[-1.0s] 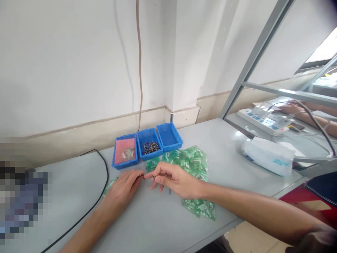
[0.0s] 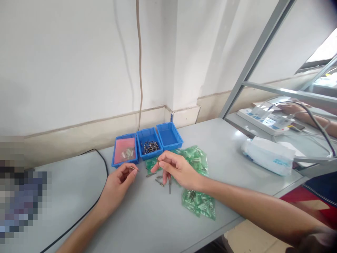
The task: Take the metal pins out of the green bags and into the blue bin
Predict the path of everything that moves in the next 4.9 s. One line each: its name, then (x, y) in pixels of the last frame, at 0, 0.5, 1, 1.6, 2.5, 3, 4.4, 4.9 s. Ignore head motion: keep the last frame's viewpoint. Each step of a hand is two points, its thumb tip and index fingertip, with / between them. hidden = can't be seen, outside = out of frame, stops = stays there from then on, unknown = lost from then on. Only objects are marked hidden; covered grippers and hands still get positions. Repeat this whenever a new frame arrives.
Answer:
metal pin: (159, 162) (160, 159) (161, 157) (162, 157) (162, 155) (163, 159) (161, 162) (161, 154)
small bunch of metal pins: (132, 169) (135, 173) (139, 175) (137, 175) (137, 174) (139, 173) (138, 171) hidden
left hand: (138, 170)/(137, 171) (141, 175)/(141, 175) (141, 175)/(143, 175) (136, 170)/(135, 178) (136, 170)/(136, 170) (138, 172)/(137, 174) (138, 173)/(135, 176) (139, 174)/(142, 172)
right hand: (159, 161)/(161, 165) (161, 159)/(163, 162) (162, 156)/(163, 160) (161, 155)/(163, 160) (163, 154)/(164, 157) (162, 160)/(162, 162) (159, 163)/(162, 163) (163, 156)/(163, 161)

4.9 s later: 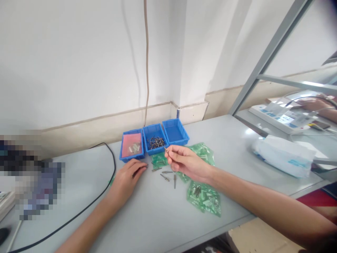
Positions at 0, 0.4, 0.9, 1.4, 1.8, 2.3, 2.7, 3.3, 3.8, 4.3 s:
metal pin: (166, 150) (169, 152) (162, 162) (166, 150) (168, 155) (163, 162) (166, 152) (172, 151) hidden hidden
right hand: (169, 152)/(169, 157) (166, 155)/(169, 156) (164, 161)/(165, 163) (168, 152)/(169, 158) (165, 156)/(168, 158) (165, 162)/(166, 163) (168, 152)/(167, 154) (173, 147)/(169, 151) (171, 152)/(163, 143) (163, 170)/(158, 170)

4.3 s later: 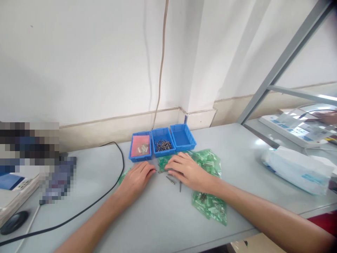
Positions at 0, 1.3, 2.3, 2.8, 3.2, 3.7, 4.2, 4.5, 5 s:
left hand: (154, 172)/(154, 172) (156, 174)/(159, 173) (154, 172)/(156, 169) (152, 170)/(155, 168) (152, 170)/(155, 169) (155, 174)/(159, 172) (159, 176)/(164, 172) (160, 176)/(162, 174) (157, 178)/(164, 176)
right hand: (170, 172)/(165, 171) (171, 171)/(171, 173) (177, 159)/(171, 161) (178, 157)/(173, 160) stops

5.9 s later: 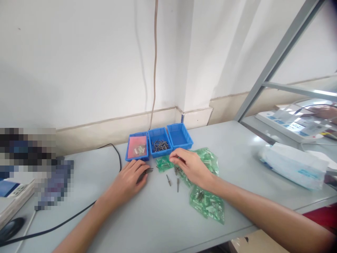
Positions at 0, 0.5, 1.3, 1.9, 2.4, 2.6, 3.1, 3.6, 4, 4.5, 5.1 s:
right hand: (173, 157)/(173, 163) (175, 153)/(172, 161) (171, 157)/(168, 157) (171, 158)/(168, 158) (171, 158)/(169, 158) (171, 156)/(169, 157) (171, 156)/(169, 158) (171, 155)/(169, 158) (171, 155)/(169, 157) (173, 152)/(169, 151) (173, 151)/(172, 158)

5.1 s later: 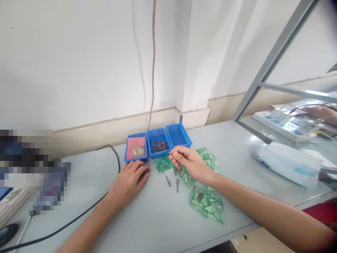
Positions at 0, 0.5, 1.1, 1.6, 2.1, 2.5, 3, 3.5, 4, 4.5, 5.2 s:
right hand: (172, 152)/(172, 159) (171, 153)/(174, 155) (172, 154)/(173, 157) (172, 153)/(171, 158) (171, 154)/(170, 159) (172, 154)/(170, 159) (171, 154)/(170, 158) (170, 157)/(173, 158) (172, 154)/(172, 156) (174, 151)/(172, 156) (168, 161)/(172, 160)

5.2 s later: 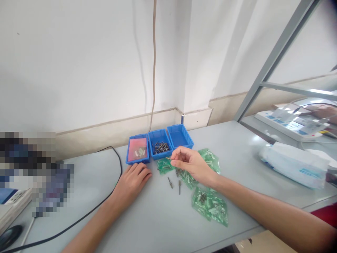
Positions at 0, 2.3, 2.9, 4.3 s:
left hand: (149, 174)/(150, 175) (149, 243)/(163, 236) (144, 179)/(147, 174) (144, 177)/(147, 175)
right hand: (170, 162)/(174, 161) (172, 159)/(173, 161) (173, 155)/(174, 160) (173, 156)/(172, 161)

